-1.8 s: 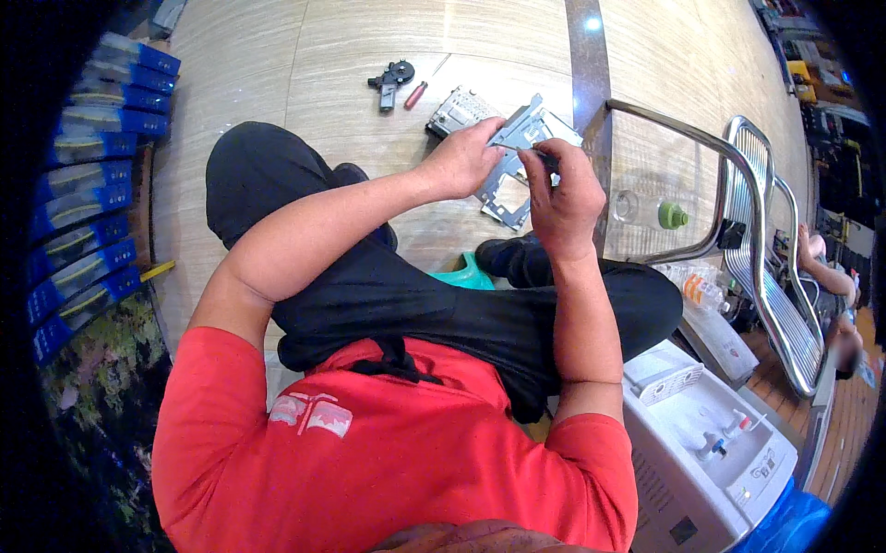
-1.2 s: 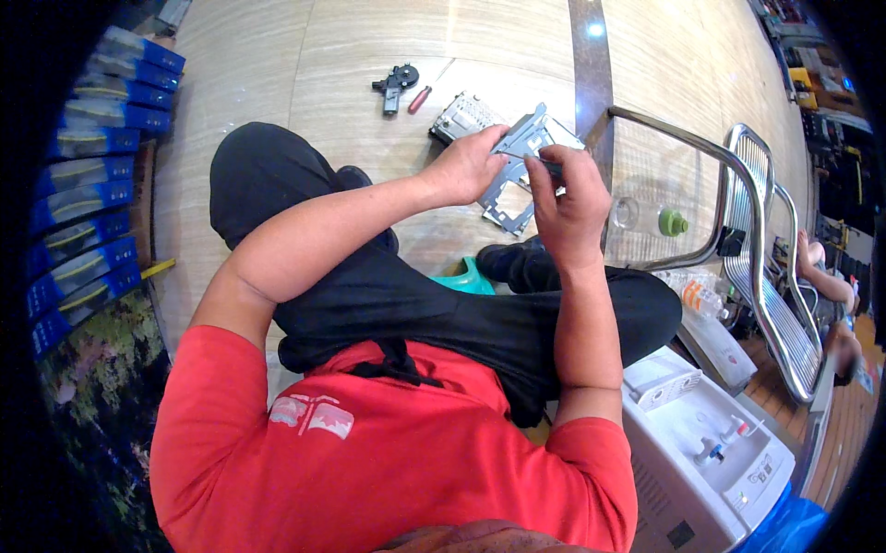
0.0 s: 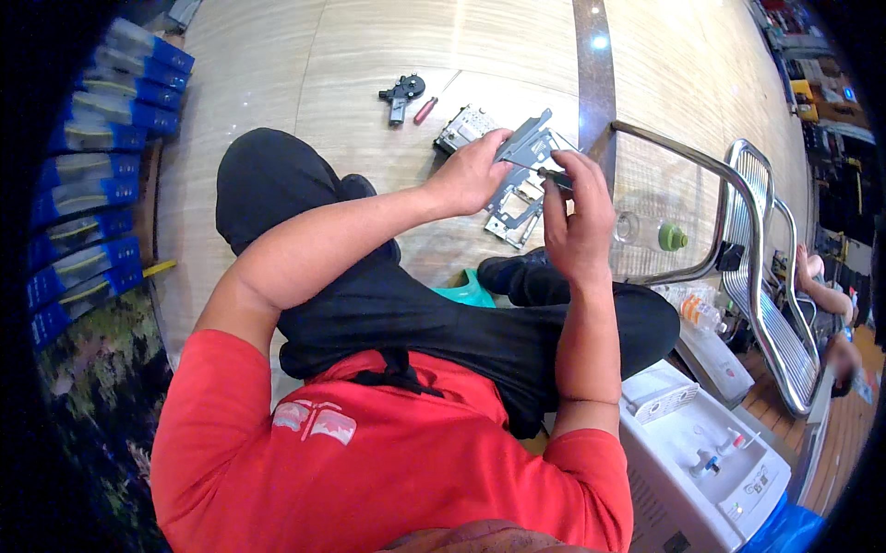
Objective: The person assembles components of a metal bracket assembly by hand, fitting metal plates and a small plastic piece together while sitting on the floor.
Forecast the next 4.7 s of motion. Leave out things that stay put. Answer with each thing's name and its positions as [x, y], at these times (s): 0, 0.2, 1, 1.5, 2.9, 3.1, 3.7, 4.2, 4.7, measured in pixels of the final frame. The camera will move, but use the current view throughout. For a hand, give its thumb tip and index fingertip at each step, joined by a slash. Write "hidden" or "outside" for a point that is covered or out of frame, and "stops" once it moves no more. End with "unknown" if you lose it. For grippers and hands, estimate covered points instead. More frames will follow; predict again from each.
grey metal plate with large cutout and flange: [521, 177] [520, 178] [516, 176] [516, 178] [520, 182] [519, 182] [531, 216] [527, 225] [517, 229]
left hand: [508, 165]/[509, 136] [508, 166]/[510, 136] [506, 163]/[506, 135] [508, 164]/[509, 135] [511, 171]/[513, 144] [510, 171]/[514, 141] [516, 198]/[532, 175] [519, 196]/[539, 172] [516, 179]/[526, 179]
right hand: [545, 177]/[557, 158] [551, 182]/[558, 160] [545, 180]/[553, 157] [542, 182]/[551, 157] [545, 180]/[556, 159] [537, 180]/[553, 165] [563, 181]/[561, 180] [551, 178]/[547, 184] [547, 180]/[546, 189]

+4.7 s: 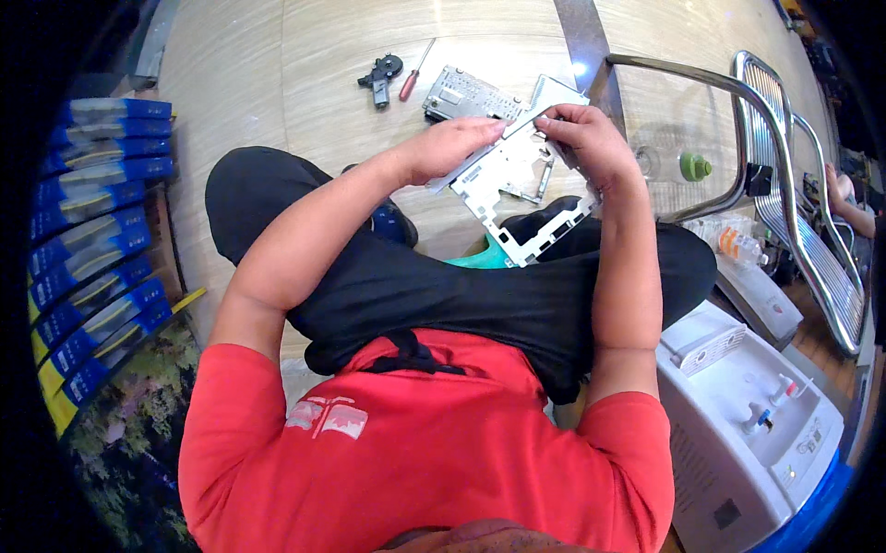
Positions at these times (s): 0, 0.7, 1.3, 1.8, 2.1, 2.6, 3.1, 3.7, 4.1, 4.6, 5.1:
grey metal plate with large cutout and flange: [515, 182] [521, 179] [521, 176] [527, 169] [528, 141] [518, 132] [523, 131] [510, 64] [507, 66] [503, 59] [502, 51]
green-handled screwdriver: hidden hidden hidden hidden hidden hidden hidden [577, 157] [575, 140] [572, 130] [566, 129]
left hand: [500, 130]/[515, 129] [507, 149]/[522, 127] [508, 160]/[523, 126] [506, 154]/[525, 116] [505, 151]/[526, 102] [497, 166]/[519, 115] [504, 163]/[514, 120] [492, 131]/[507, 122] [490, 134]/[497, 127] [480, 127]/[490, 117] [470, 107]/[479, 90]
right hand: [536, 124]/[537, 134] [540, 115]/[540, 124] [544, 118]/[543, 128] [557, 124]/[557, 129] [563, 123]/[561, 119] [566, 135]/[564, 118] [563, 134]/[558, 114] [571, 114]/[550, 130] [551, 144]/[542, 127] [563, 134]/[546, 118] [554, 129]/[532, 117]

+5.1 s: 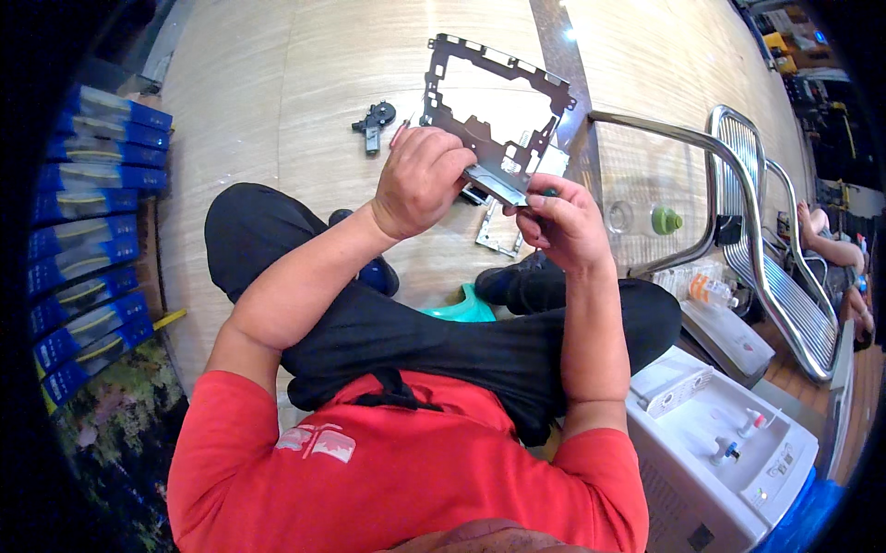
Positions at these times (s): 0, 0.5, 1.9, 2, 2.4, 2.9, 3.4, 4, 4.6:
grey metal plate with large cutout and flange: [494, 120] [485, 125] [463, 147] [463, 147] [482, 158] [482, 162] [482, 166] [470, 159] [453, 160]
green-handled screwdriver: [545, 196] [542, 201] [563, 187] [563, 188] [550, 186] [545, 192] [541, 192] [519, 193] [515, 187]
left hand: [460, 172]/[470, 158] [443, 155]/[454, 139] [454, 150]/[465, 141] [453, 149]/[465, 140] [448, 153]/[467, 141] [455, 157]/[473, 147] [456, 159]/[474, 148] [451, 152]/[468, 143] [449, 152]/[461, 147]
right hand: [534, 197]/[515, 183] [533, 199]/[521, 180] [571, 168]/[562, 151] [571, 168]/[564, 152] [568, 194]/[565, 174] [558, 201]/[558, 180] [553, 202]/[556, 180] [523, 206]/[531, 188] [516, 197]/[521, 183]

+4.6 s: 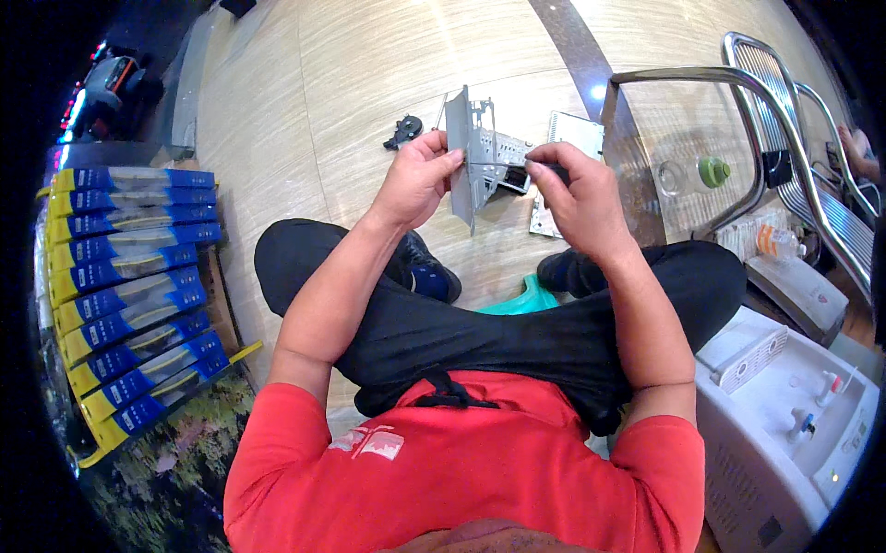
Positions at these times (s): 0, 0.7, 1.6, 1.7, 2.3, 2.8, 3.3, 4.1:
grey metal plate with large cutout and flange: [468, 155] [458, 156] [462, 156] [467, 152] [480, 155] [485, 157] stops
green-handled screwdriver: [530, 166] [529, 156] [530, 153] [532, 150] [528, 161] [523, 165] [517, 171] [502, 175]
right hand: [533, 176]/[536, 161] [534, 152]/[537, 147] [536, 155]/[538, 155] [540, 150]/[542, 149] [530, 170]/[543, 157] [526, 174]/[538, 159] [526, 177]/[539, 174] [506, 188]/[519, 183]

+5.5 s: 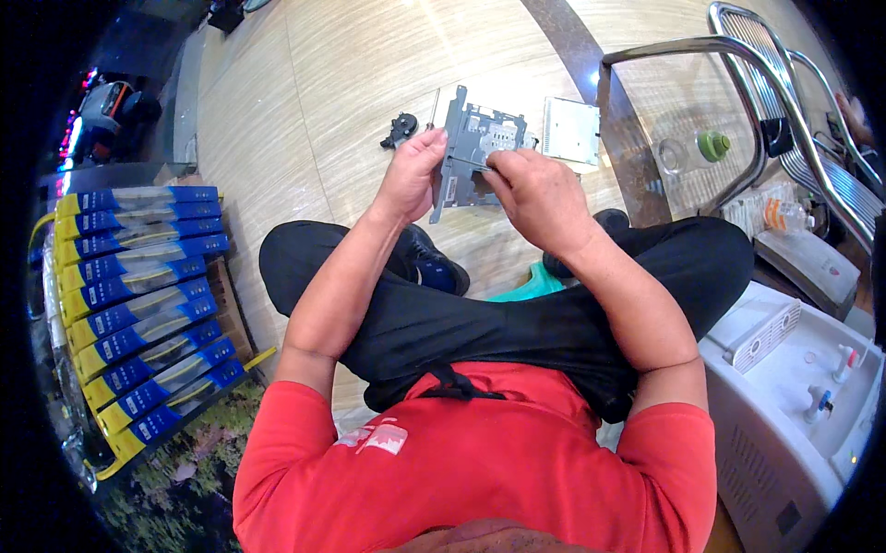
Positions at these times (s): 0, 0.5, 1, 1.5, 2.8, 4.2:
grey metal plate with large cutout and flange: [478, 152] [477, 153] [476, 140] [475, 135] [409, 95] [451, 97]
green-handled screwdriver: [487, 167] [486, 166] [490, 153] [562, 106] [582, 118] [585, 190]
small metal frame with blue and black tape: [543, 200] [543, 200] [543, 200] [543, 200] [543, 200] [559, 185]
left hand: [446, 135]/[465, 138] [444, 136]/[464, 136] [436, 120]/[459, 119] [416, 114]/[449, 108] [406, 108]/[415, 104] [366, 82]/[423, 72]
right hand: [492, 177]/[498, 168] [492, 173]/[495, 165] [498, 156]/[501, 147] [544, 116]/[545, 129] [576, 112]/[572, 119] [577, 192]/[581, 197]

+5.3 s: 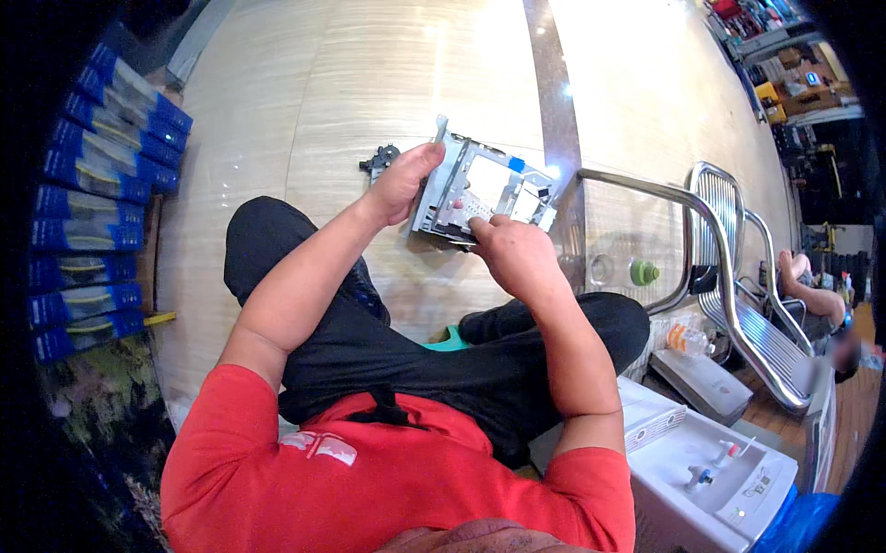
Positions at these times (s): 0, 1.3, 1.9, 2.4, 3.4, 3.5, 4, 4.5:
grey metal plate with large cutout and flange: [478, 189] [472, 182] [472, 182] [475, 178] [464, 243] [461, 243] [470, 206] [473, 193]
small metal frame with blue and black tape: [496, 198] [489, 185] [493, 184] [491, 180] [507, 277] [512, 272] [514, 221] [513, 207]
left hand: [440, 140]/[461, 156] [450, 166]/[457, 153] [450, 158]/[457, 151] [433, 133]/[459, 144] [475, 261]/[487, 223] [475, 248]/[485, 215] [460, 193]/[468, 165] [461, 181]/[466, 156]
right hand: [480, 244]/[485, 234] [537, 202]/[541, 203] [513, 212]/[520, 221] [530, 206]/[533, 211] [513, 252]/[514, 235] [523, 230]/[526, 214] [542, 232]/[547, 227] [526, 215]/[530, 217]

